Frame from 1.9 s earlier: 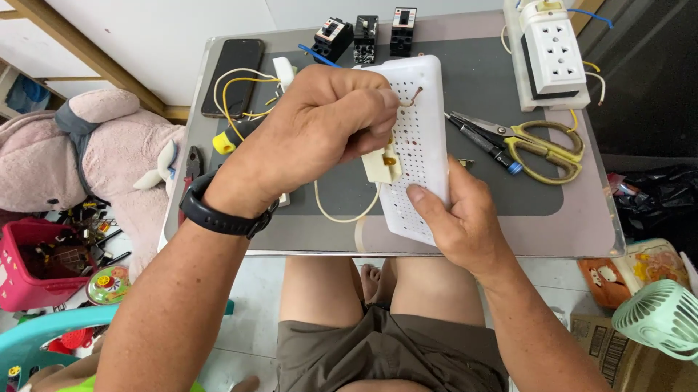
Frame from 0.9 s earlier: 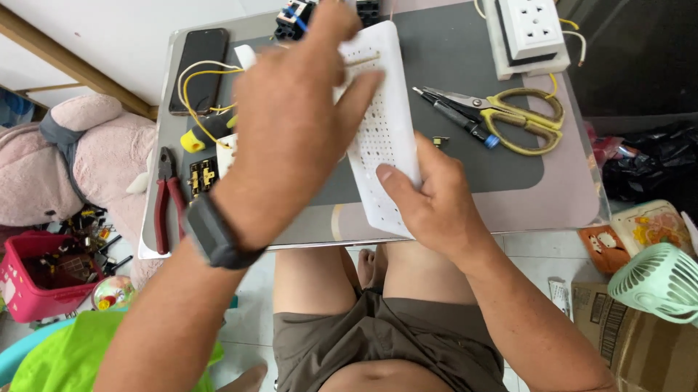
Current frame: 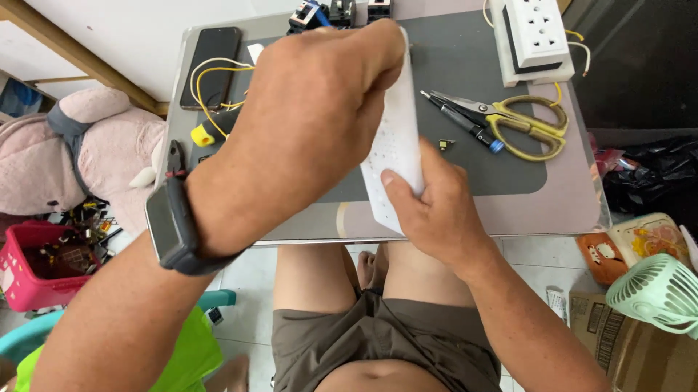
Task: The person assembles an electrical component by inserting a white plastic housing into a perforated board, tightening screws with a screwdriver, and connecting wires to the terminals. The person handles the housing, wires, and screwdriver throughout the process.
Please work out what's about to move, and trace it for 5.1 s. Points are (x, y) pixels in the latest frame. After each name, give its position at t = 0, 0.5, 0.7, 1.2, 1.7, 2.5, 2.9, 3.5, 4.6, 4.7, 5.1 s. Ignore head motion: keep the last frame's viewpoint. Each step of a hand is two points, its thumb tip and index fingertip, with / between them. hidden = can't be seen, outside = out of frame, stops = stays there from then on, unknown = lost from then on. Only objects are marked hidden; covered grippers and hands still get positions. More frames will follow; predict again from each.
white perforated board: (393, 142) (368, 147) (379, 145) (387, 131) (378, 143) (336, 228) (310, 185) (320, 201) (392, 250) (383, 249) (316, 260)
cream plastic housing with brass terminals: hidden (314, 158) (326, 160) (345, 150) (338, 155) (242, 145) (286, 94) (302, 105) (276, 204) (264, 194) (232, 120)
white wire: (302, 121) (259, 158) (282, 207) (356, 103) (347, 105) (418, 83) (316, 70) (331, 113) (354, 206) (356, 152) (356, 153)
left hand: (360, 84)/(365, 88) (366, 89)/(317, 89) (393, 82)/(366, 39) (314, 153)/(344, 140) (353, 146)/(343, 91) (297, 173)/(277, 163) (296, 122)/(324, 95) (341, 125)/(319, 112) (332, 216)/(313, 133) (312, 215)/(300, 118) (270, 167)/(280, 112)
right hand: (392, 176)/(393, 164) (370, 175)/(367, 128) (399, 45)/(366, 66) (421, 31)/(402, 62) (406, 46)/(384, 68) (470, 12)/(440, 35) (368, 89)/(390, 14) (356, 112)/(339, 113) (397, 186)/(381, 160) (390, 148)/(388, 107) (407, 173)/(388, 143)

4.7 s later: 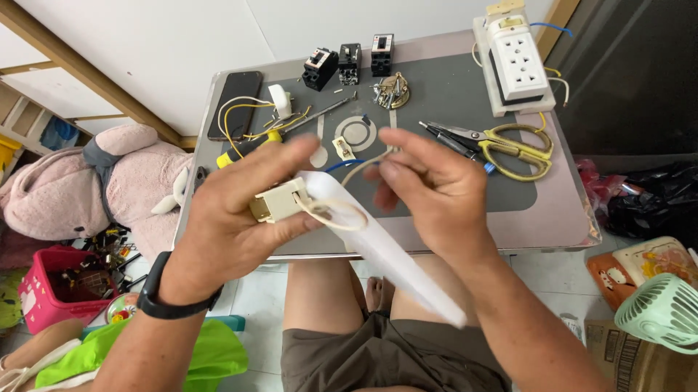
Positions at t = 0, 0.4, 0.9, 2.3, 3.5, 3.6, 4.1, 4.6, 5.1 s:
white perforated board: (380, 248) (323, 263) (332, 255) (375, 236) (376, 222) (377, 222) (373, 222) (382, 227) (382, 225)
cream plastic housing with brass terminals: (281, 203) (256, 146) (279, 157) (349, 177) (367, 184) (367, 183) (367, 182) (382, 192) (386, 191)
white wire: (358, 171) (358, 173) (367, 151) (413, 105) (385, 128) (383, 125) (377, 128) (372, 127) (371, 132)
left hand: (320, 220)/(311, 142) (286, 183)/(295, 139) (309, 189)/(318, 154) (372, 196)/(378, 145) (353, 198)/(351, 174) (353, 198)/(350, 172) (354, 198)/(348, 174) (359, 205)/(349, 178) (351, 201)/(340, 163)
right hand: (386, 167)/(383, 134) (402, 188)/(385, 164) (362, 231)/(349, 189) (377, 195)/(364, 170) (386, 181)/(382, 177) (388, 177)/(382, 174) (382, 178)/(381, 178) (407, 187)/(413, 198) (413, 188)/(427, 201)

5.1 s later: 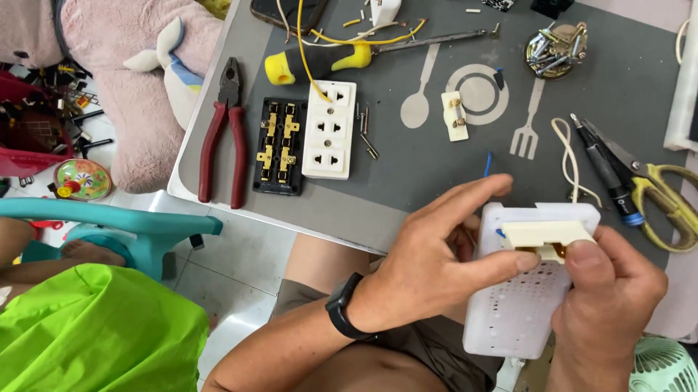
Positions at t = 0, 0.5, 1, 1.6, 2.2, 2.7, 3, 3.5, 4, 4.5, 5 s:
white perforated board: (521, 283) (521, 263) (534, 264) (541, 263) (552, 288) (368, 313) (250, 301) (263, 306) (273, 310) (357, 336) (364, 333)
cream plastic housing with brass terminals: (548, 240) (550, 211) (548, 212) (559, 213) (578, 226) (326, 252) (281, 268) (228, 286) (182, 302) (293, 323) (304, 318)
white wire: (566, 142) (579, 135) (606, 139) (622, 149) (680, 188) (427, 237) (468, 166) (385, 148) (311, 132) (424, 199) (433, 201)
precision screwdriver with blue cap: (609, 174) (609, 174) (609, 174) (609, 174) (609, 174) (609, 174) (609, 174) (609, 174) outside (483, 296) (490, 295)
left hand: (526, 264)/(511, 180) (342, 150)/(347, 151) (371, 154)/(362, 175) (470, 212)/(454, 207) (561, 246)/(567, 202) (311, 284)/(313, 220) (245, 303)/(243, 235) unknown
right hand: (575, 240)/(565, 250) (588, 213)/(585, 250) (581, 218)/(557, 216) (594, 219)/(569, 226) (630, 248)/(581, 236) (460, 237)/(468, 215) (615, 218)/(631, 200) (637, 220)/(669, 201) (682, 248)/outside (505, 316)/(506, 306) (510, 314)/(511, 309)

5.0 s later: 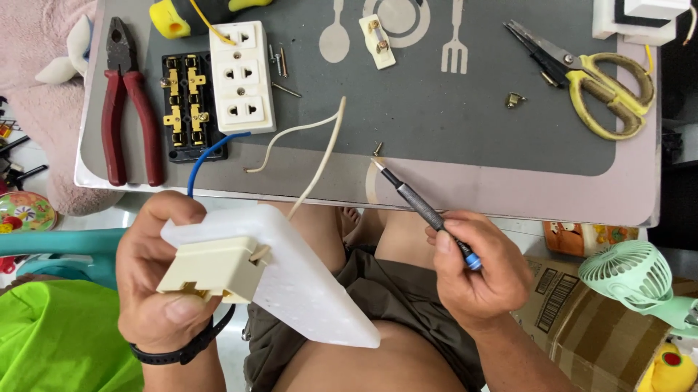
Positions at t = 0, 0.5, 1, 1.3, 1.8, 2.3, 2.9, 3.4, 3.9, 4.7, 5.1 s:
white perforated board: (289, 274) (302, 273) (336, 256) (336, 253) (366, 235) (448, 214) (448, 208) (444, 198) (442, 198) stops
cream plastic housing with brass terminals: (214, 270) (222, 265) (281, 220) (284, 214) (336, 188) (437, 135) (437, 135) (432, 134) stops
white wire: (336, 118) (345, 119) (377, 115) (380, 110) (395, 91) (407, 87) (407, 74) (404, 70) stops
precision screwdriver with blue cap: (428, 215) (451, 201) (461, 198) (458, 198) (508, 197) (674, 144) (599, 161) (584, 156) (577, 150) (584, 155) (574, 148)
small screw: (378, 148) (396, 140) (399, 139) (397, 139) (429, 143) (521, 95) (442, 148) (433, 139) (432, 136) (428, 142) (426, 136)
left hand: (190, 304)/(197, 225) (203, 301)/(206, 220) (268, 253)/(267, 197) (272, 242)/(270, 192) (330, 217)/(317, 175) (430, 156)/(418, 132) (424, 162)/(417, 128) (418, 164)/(411, 125) stops
right hand: (448, 228)/(449, 223) (471, 219)/(474, 217) (467, 211)/(481, 213) (465, 211)/(479, 210) (520, 208)/(531, 203) (694, 153)/outside (626, 185)/(652, 167) (611, 193)/(636, 167) (599, 184)/(617, 170) (609, 182)/(632, 172) (597, 180)/(610, 168)

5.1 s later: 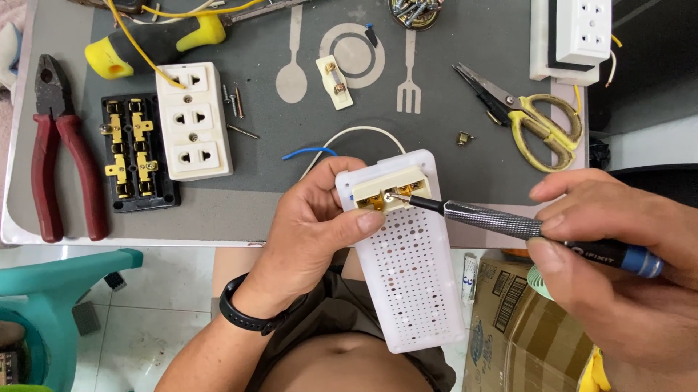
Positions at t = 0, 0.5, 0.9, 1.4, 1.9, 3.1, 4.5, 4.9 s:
white perforated board: (402, 253) (401, 253) (397, 248) (396, 255) (398, 256) (398, 263) (402, 273) (404, 283)
cream plastic housing with brass terminals: (389, 191) (388, 191) (391, 192) (390, 194) (387, 193) (385, 193) (378, 195) (356, 203)
white wire: (360, 127) (359, 128) (358, 124) (353, 128) (356, 127) (357, 132) (343, 147) (374, 141)
precision screwdriver with blue cap: (519, 228) (518, 243) (494, 264) (495, 263) (454, 251) (423, 231) (434, 250) (436, 250)
small screw: (388, 196) (396, 194) (393, 197) (388, 202) (382, 209) hidden hidden hidden
right hand: (540, 242)/(550, 233) (530, 262)/(547, 258) (497, 271)/(507, 285) (487, 268)/(489, 264) (459, 288)/(468, 278) (430, 260)/(468, 257) (407, 250)/(404, 209) (434, 234)/(360, 234)

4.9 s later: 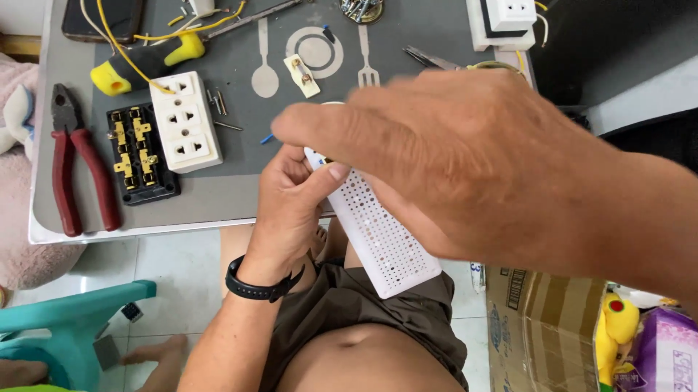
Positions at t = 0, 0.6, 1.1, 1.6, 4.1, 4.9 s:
white perforated board: (377, 223) (374, 222) (372, 212) (373, 211) (371, 193) (367, 185)
cream plastic housing with brass terminals: (325, 159) (328, 154) (344, 148) (345, 152) (366, 129) (352, 125)
white wire: (330, 102) (322, 103) (315, 107) (334, 109) (331, 84) (332, 78)
precision screwdriver with blue cap: (371, 149) (373, 148) (374, 148) hidden (382, 115) hidden
left hand: (343, 166)/(333, 149) (341, 163)/(331, 151) (341, 163)/(332, 143) (350, 162)/(344, 143) (341, 168)/(342, 111) (349, 130)/(350, 114)
right hand: (367, 137)/(299, 128) (346, 145)/(319, 130) (365, 155)/(355, 121) (355, 137)/(339, 85) (390, 127)/(414, 104) (398, 143)/(422, 135)

